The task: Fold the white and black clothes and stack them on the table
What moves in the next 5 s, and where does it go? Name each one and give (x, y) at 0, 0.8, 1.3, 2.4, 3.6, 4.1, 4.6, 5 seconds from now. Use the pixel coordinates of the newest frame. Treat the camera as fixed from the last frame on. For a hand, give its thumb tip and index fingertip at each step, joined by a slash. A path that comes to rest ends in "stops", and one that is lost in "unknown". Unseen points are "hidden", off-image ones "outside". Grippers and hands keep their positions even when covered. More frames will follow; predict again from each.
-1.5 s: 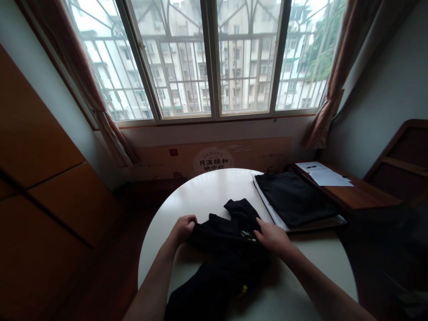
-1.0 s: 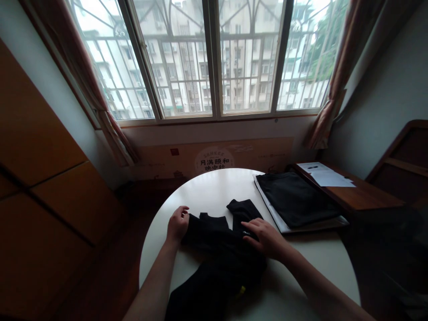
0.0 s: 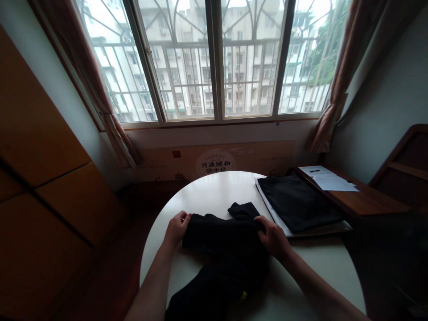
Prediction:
black T-shirt with white lettering: (226, 259) (224, 259) (224, 255) (227, 247) (233, 235) (230, 189) (225, 194) (240, 205)
left hand: (191, 215)/(188, 222) (191, 245)/(199, 236) (194, 226)/(200, 224) (202, 221)/(205, 224) unknown
right hand: (260, 229)/(253, 222) (229, 287)/(219, 247) (235, 276)/(232, 264) (240, 238)/(239, 237) (282, 243)/(282, 247) (275, 176)/(278, 161) (255, 186)/(249, 180) (282, 180)/(277, 178)

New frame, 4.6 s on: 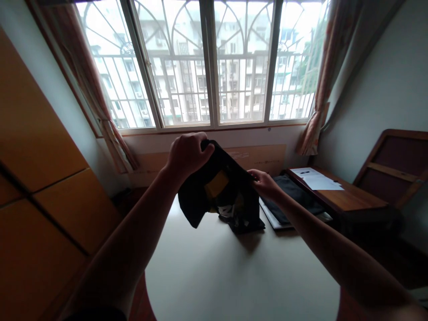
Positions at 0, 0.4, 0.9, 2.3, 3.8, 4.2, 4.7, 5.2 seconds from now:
black T-shirt with white lettering: (221, 189) (234, 197) (234, 225) (238, 211) (222, 239) (220, 238) (212, 235) (212, 236)
left hand: (212, 146)/(208, 147) (203, 162)/(206, 162) (230, 214)/(235, 212) (224, 171)/(221, 169) (216, 165)/(214, 172) (200, 191)/(202, 189) (198, 185)/(193, 176) (179, 233)/(182, 228)
right hand: (247, 182)/(242, 178) (269, 176)/(265, 175) (250, 164)/(246, 157) (269, 189)/(265, 186) (242, 170)/(244, 171) (238, 181)/(241, 180) (233, 187)/(229, 173) (247, 203)/(243, 199)

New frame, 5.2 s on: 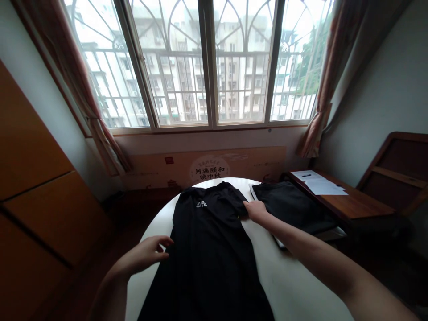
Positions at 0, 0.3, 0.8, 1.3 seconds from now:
black T-shirt with white lettering: (209, 253) (210, 252) (208, 255) (227, 260)
left hand: (168, 256)/(173, 247) outside outside/(267, 319) outside
right hand: (249, 214)/(244, 208) (249, 195)/(245, 194) (254, 180)/(250, 175) (265, 188)/(266, 175)

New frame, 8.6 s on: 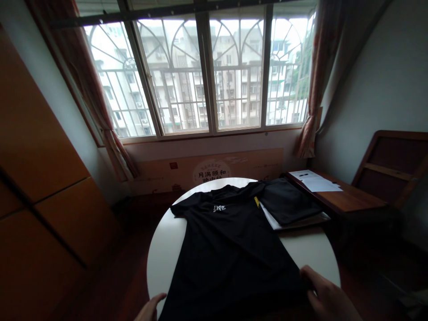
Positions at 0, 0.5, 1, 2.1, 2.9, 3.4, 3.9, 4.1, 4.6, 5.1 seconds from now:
right hand: (310, 293)/(302, 287) (317, 302)/(307, 302) (285, 231)/(278, 225) (261, 187)/(259, 183) (270, 196)/(270, 183) (251, 187)/(246, 185) (229, 199)/(230, 196) (229, 198)/(231, 197) (236, 191)/(233, 189) (234, 194)/(232, 188)

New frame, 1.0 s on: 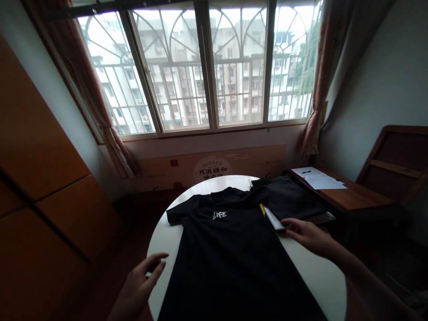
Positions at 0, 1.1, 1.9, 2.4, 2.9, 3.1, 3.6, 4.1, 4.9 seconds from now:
black T-shirt with white lettering: (230, 257) (228, 246) stops
left hand: (166, 261)/(168, 257) (172, 202)/(170, 205) (171, 205)/(170, 206) (184, 202)/(187, 201) (208, 199)/(215, 196) (209, 199)/(215, 197) (207, 196)/(209, 187) (204, 193)/(205, 187) (169, 206)/(171, 211)
right hand: (288, 232)/(280, 225) (262, 185)/(260, 181) (272, 194)/(272, 181) (253, 185)/(247, 183) (229, 197)/(230, 194) (229, 197)/(231, 195) (236, 189)/(234, 187) (235, 192)/(233, 186) (234, 253)/(220, 246)

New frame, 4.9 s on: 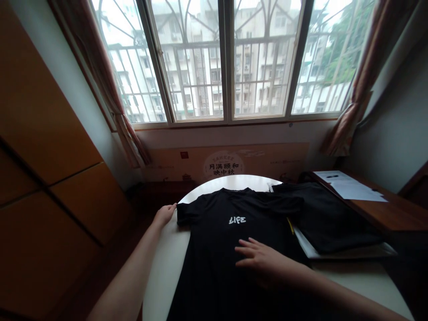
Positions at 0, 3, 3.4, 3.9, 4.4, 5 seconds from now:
left hand: (176, 204)/(177, 210) (201, 220)/(192, 207) (210, 222)/(204, 206) (257, 265)/(252, 239) (257, 265)/(252, 241) unknown

